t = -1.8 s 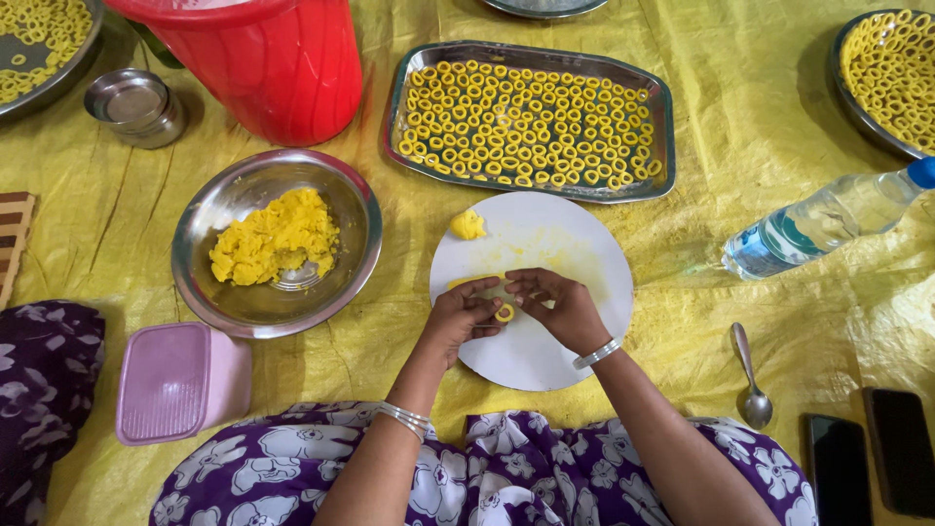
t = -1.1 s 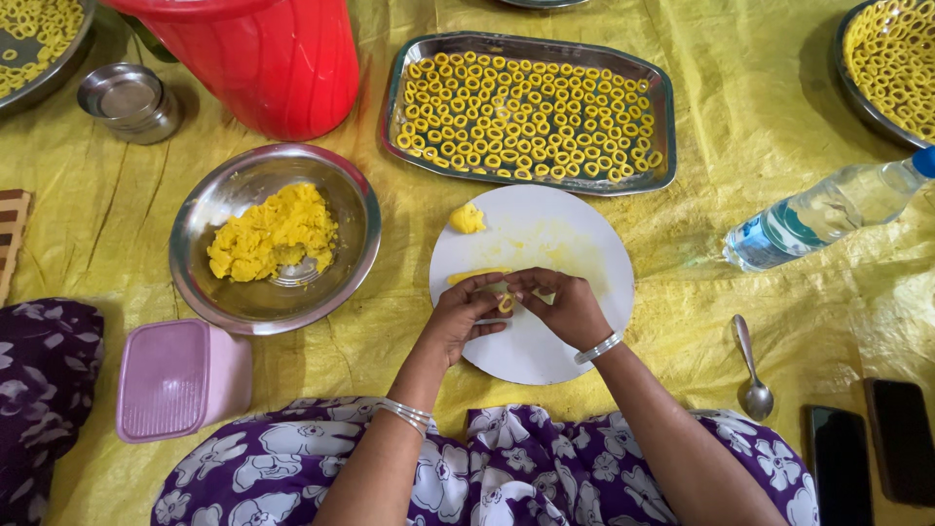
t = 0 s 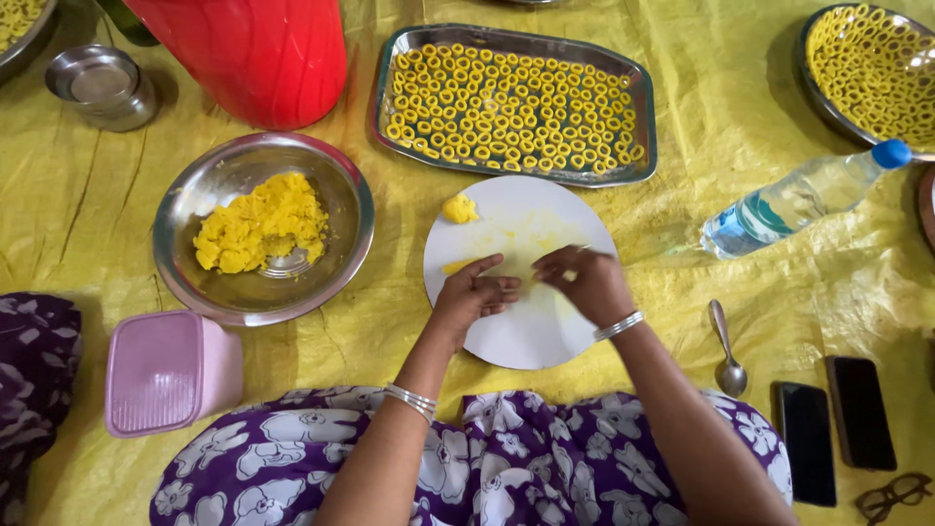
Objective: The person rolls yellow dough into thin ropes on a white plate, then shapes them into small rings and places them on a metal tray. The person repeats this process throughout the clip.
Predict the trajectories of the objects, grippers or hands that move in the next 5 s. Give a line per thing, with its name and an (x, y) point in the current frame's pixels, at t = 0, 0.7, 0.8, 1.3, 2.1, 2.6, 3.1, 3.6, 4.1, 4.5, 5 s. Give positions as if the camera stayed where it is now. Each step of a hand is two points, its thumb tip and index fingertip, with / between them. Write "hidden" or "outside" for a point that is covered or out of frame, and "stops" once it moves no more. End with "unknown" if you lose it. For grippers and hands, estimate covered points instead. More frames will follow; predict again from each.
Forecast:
thick yellow dough roll: (459, 266) (459, 266) (459, 266) (459, 266) (487, 262) (510, 275) (510, 274) (500, 261) (486, 279) stops
left hand: (498, 285)/(501, 261) (503, 286)/(507, 266) (505, 286)/(508, 266) (499, 283)/(505, 264) (468, 275)/(477, 255) (495, 283)/(500, 268) (497, 284)/(500, 267) (482, 280)/(498, 256) (467, 265)/(475, 241) stops
right hand: (540, 276)/(541, 266) (646, 152)/(656, 148) (643, 151)/(657, 150) (656, 152)/(668, 150) (547, 277)/(546, 268) (549, 279)/(546, 265) (534, 278)/(537, 276) (499, 318)/(517, 267) (474, 336)/(509, 268) stops

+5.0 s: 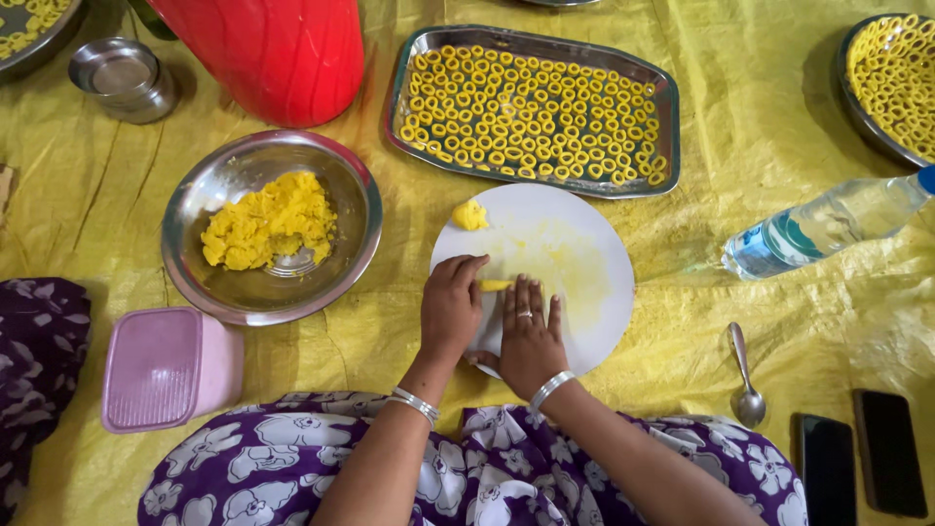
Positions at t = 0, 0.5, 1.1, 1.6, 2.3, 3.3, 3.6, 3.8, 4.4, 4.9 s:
thick yellow dough roll: (494, 285) (496, 275) (499, 264) (497, 270) (489, 287) (502, 265) (499, 267) (500, 262) (499, 277) (505, 283)
right hand: (475, 351)/(515, 285) (487, 341)/(529, 276) (486, 320)/(524, 257) (484, 331)/(524, 265) (478, 347)/(511, 274) (488, 316)/(531, 254) (483, 329)/(521, 264) (487, 322)/(527, 259) (492, 330)/(536, 267) (495, 335)/(543, 275)

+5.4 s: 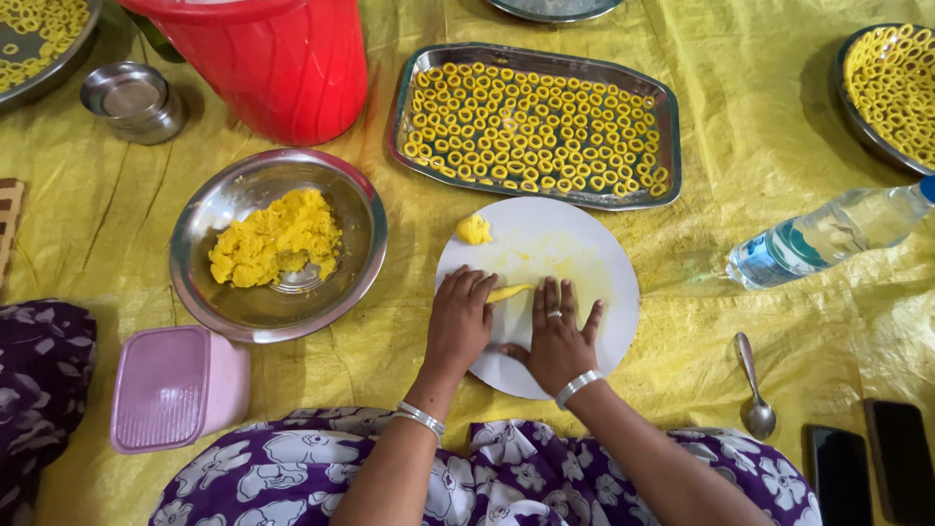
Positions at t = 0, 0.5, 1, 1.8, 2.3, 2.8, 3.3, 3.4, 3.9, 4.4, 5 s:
left hand: (489, 306)/(492, 277) (485, 302)/(490, 277) (485, 300)/(491, 274) (488, 307)/(490, 277) (480, 295)/(483, 264) (476, 291)/(479, 264) (491, 302)/(488, 269) stops
right hand: (500, 346)/(544, 285) (521, 329)/(563, 275) (522, 322)/(569, 267) (507, 333)/(547, 268) (480, 351)/(510, 277) (474, 363)/(511, 292) (513, 334)/(553, 271) (524, 332)/(560, 273) (539, 306)/(552, 272) (506, 337)/(548, 274) (494, 335)/(532, 269)

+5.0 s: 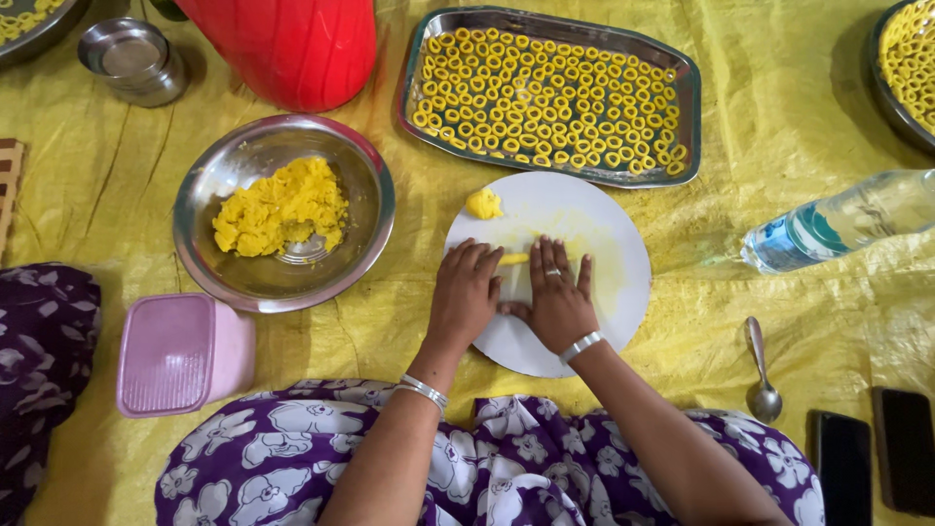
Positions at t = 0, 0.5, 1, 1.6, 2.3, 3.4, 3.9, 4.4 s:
thick yellow dough roll: (513, 259) (498, 272) (500, 275) (503, 267) (504, 240) (511, 263) stops
left hand: (497, 279)/(499, 249) (476, 265)/(487, 237) (479, 263)/(487, 239) (481, 267)/(491, 240) (492, 271)/(494, 241) stops
right hand: (500, 309)/(540, 244) (484, 333)/(521, 264) (480, 337)/(524, 269) (488, 317)/(530, 253) (492, 313)/(538, 246) (516, 316)/(548, 252) (503, 320)/(546, 255) (492, 332)/(538, 266)

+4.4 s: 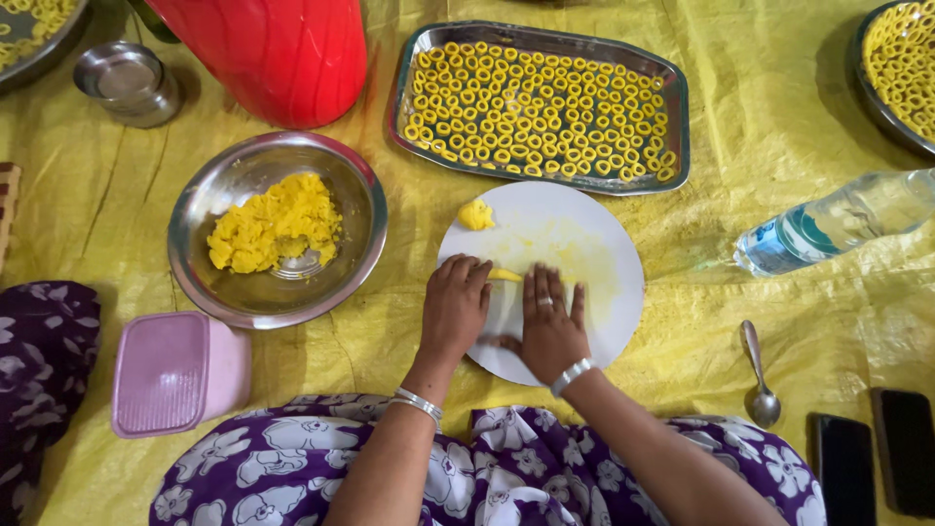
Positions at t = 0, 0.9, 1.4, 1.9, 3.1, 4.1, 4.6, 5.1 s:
thick yellow dough roll: (503, 275) (494, 271) (495, 278) (479, 270) (488, 271) stops
thin yellow dough rope: hidden hidden hidden (567, 275) (533, 275) (545, 281) (539, 293) (527, 291)
left hand: (489, 284)/(488, 263) (490, 290)/(490, 264) (485, 287)/(489, 268) (465, 278)/(468, 256) (481, 275)/(467, 241) (490, 280)/(490, 256) (531, 301)/(541, 304) (520, 286)/(524, 279)
right hand: (491, 340)/(534, 271) (487, 320)/(525, 253) (487, 319)/(529, 252) (488, 330)/(531, 262) (525, 316)/(573, 258) (576, 285)/(578, 266) (558, 301)/(562, 294) (548, 292)/(547, 278)

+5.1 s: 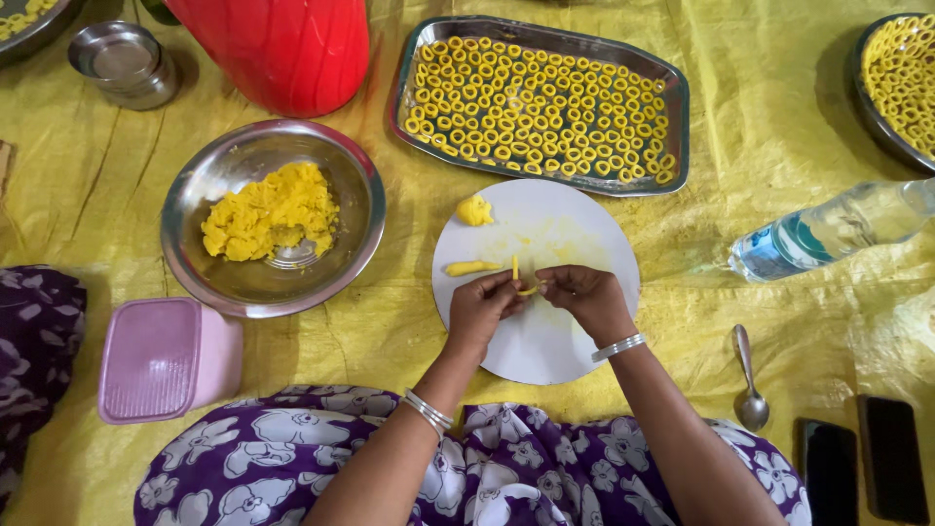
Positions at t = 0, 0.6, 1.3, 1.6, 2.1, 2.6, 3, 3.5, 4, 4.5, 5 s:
thin yellow dough rope: (524, 289) (527, 288) (529, 299) (538, 287) (545, 281) (553, 276) (543, 264) (539, 264) (542, 264) hidden hidden
small yellow dough ring: hidden hidden hidden (516, 317) (505, 299) (493, 280) (483, 263) stops
left hand: (517, 284)/(522, 277) (518, 281)/(521, 270) (528, 287)/(534, 283) (521, 296)/(523, 277) (485, 262)/(467, 228) (474, 259)/(476, 235) (478, 263)/(490, 247) stops
right hand: (546, 290)/(544, 277) (539, 290)/(542, 269) (541, 294)/(532, 276) (551, 288)/(552, 277) (529, 336)/(561, 275) (519, 343)/(564, 280) (522, 316)/(558, 257) (516, 310)/(550, 252) (526, 308)/(565, 252) (506, 304)/(545, 243) (495, 318)/(543, 258)

